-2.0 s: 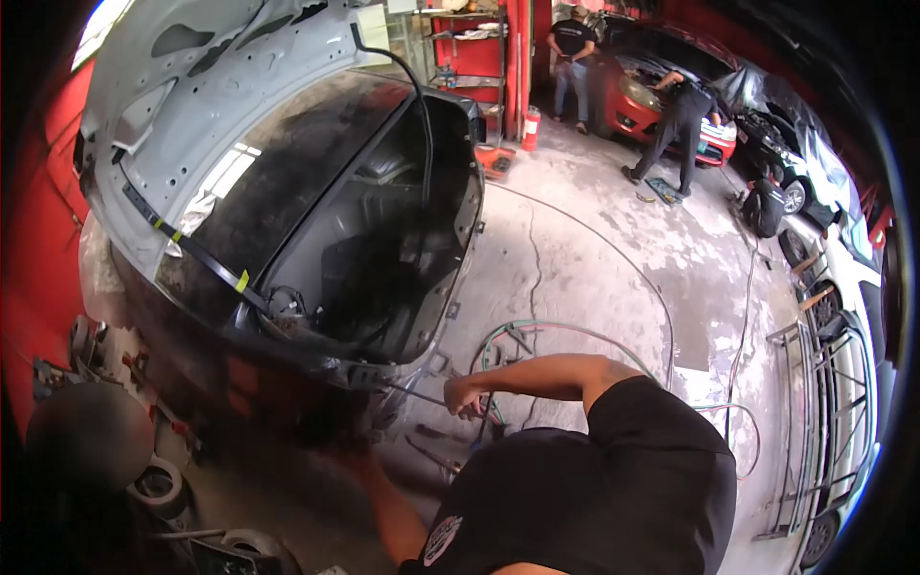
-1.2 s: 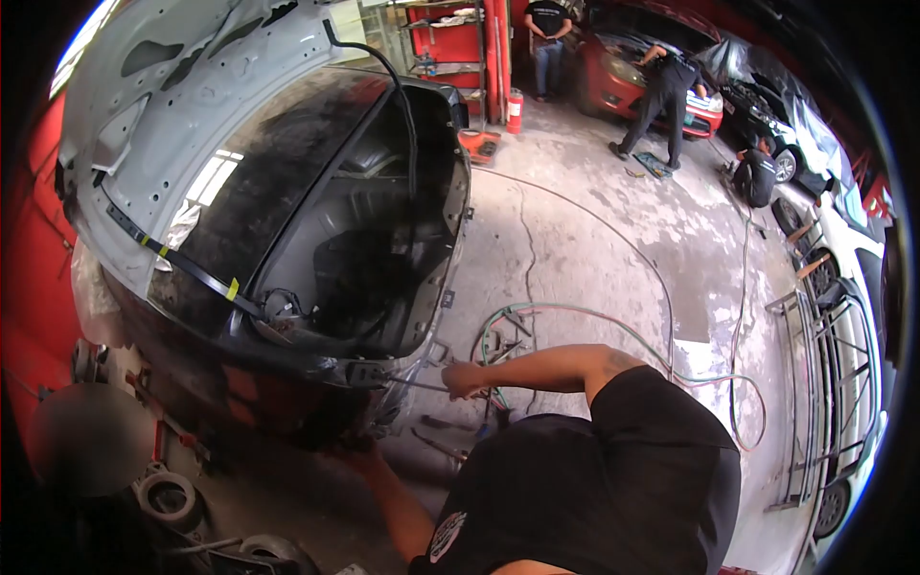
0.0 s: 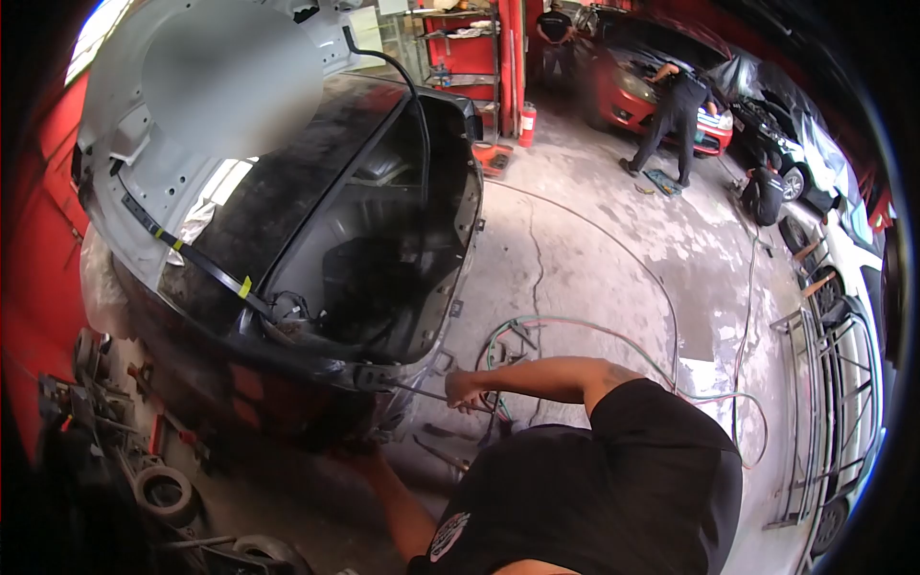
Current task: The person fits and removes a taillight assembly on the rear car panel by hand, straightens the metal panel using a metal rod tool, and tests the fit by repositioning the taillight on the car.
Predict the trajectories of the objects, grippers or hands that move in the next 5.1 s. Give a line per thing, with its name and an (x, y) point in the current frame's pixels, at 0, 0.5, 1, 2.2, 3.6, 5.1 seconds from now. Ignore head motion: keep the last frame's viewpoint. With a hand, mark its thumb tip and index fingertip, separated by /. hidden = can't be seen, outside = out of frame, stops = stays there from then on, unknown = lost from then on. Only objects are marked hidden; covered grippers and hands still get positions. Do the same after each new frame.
dark red taillight assembly: (338, 414) (340, 414) (331, 423) (376, 508) outside outside
long metal rod tool: (440, 397) (444, 396) (442, 397) (442, 427) outside (432, 568)
left hand: (347, 444)/(331, 435) (331, 447)/(327, 431) (333, 445)/(330, 425) (383, 537)/(364, 521) outside outside
right hand: (448, 409)/(453, 408) (447, 405)/(450, 406) (453, 409)/(453, 399) (461, 423)/(454, 421) outside/(413, 572) (433, 567)/(436, 564)

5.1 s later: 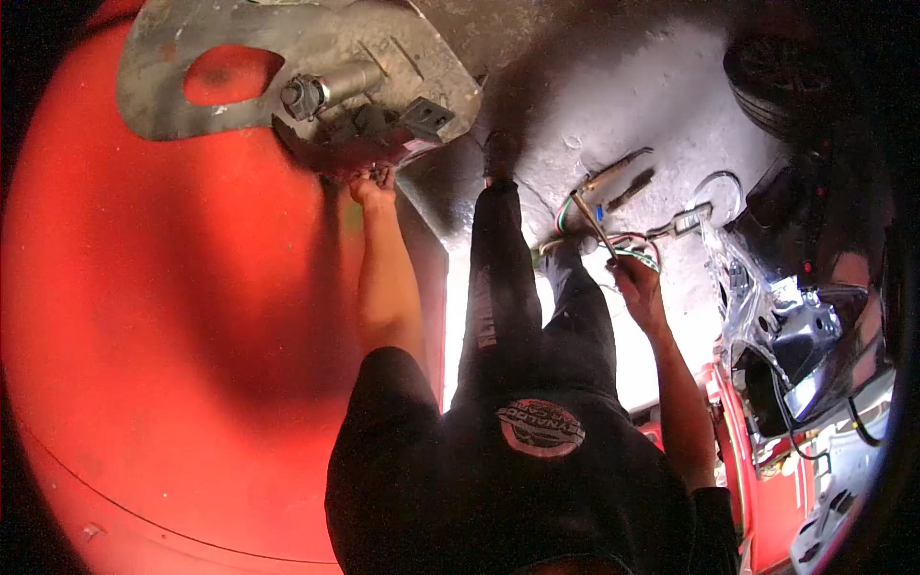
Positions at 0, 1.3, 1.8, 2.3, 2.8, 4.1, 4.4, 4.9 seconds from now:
dark red taillight assembly: (359, 145) (397, 143) stops
long metal rod tool: (609, 250) (616, 260) (553, 143) (387, 45) hidden hidden hidden hidden
left hand: (349, 168)/(366, 165) (429, 89)/(435, 83) (511, 97)/(523, 108) (387, 39)/(390, 38) (393, 29)/(377, 36) (775, 330)/(770, 325) (768, 353)/(765, 350) (847, 418)/(853, 411)
right hand: (621, 274)/(616, 266) (620, 283)/(615, 265) (600, 213)/(596, 176) (633, 314)/(633, 300) (628, 348)/(629, 333) (536, 410)/(538, 399) (583, 403)/(586, 391) (572, 386)/(576, 375)

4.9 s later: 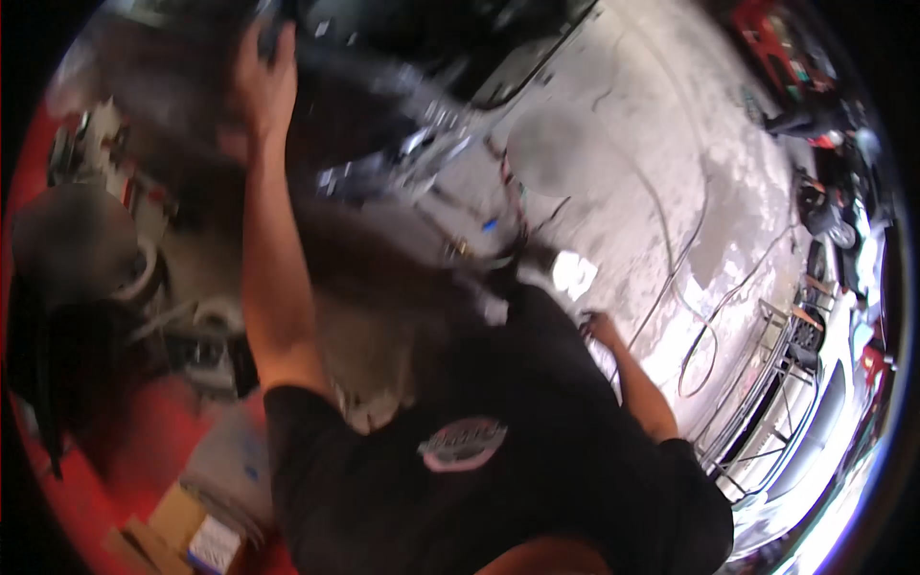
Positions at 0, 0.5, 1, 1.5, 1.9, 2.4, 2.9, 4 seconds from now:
left hand: (287, 32)/(273, 24) (301, 37)/(300, 28) (298, 28)/(295, 26) (293, 34)/(291, 30) (288, 36)/(290, 31) (304, 40)/(294, 28) (290, 188)/(265, 168) (403, 294)/(399, 291)
right hand: (585, 324)/(580, 314) (581, 231)/(570, 222) (575, 209)/(564, 206) (567, 211)/(558, 206) (583, 247)/(573, 240) (594, 306)/(588, 295) (586, 309)/(580, 298) (577, 326)/(575, 315)

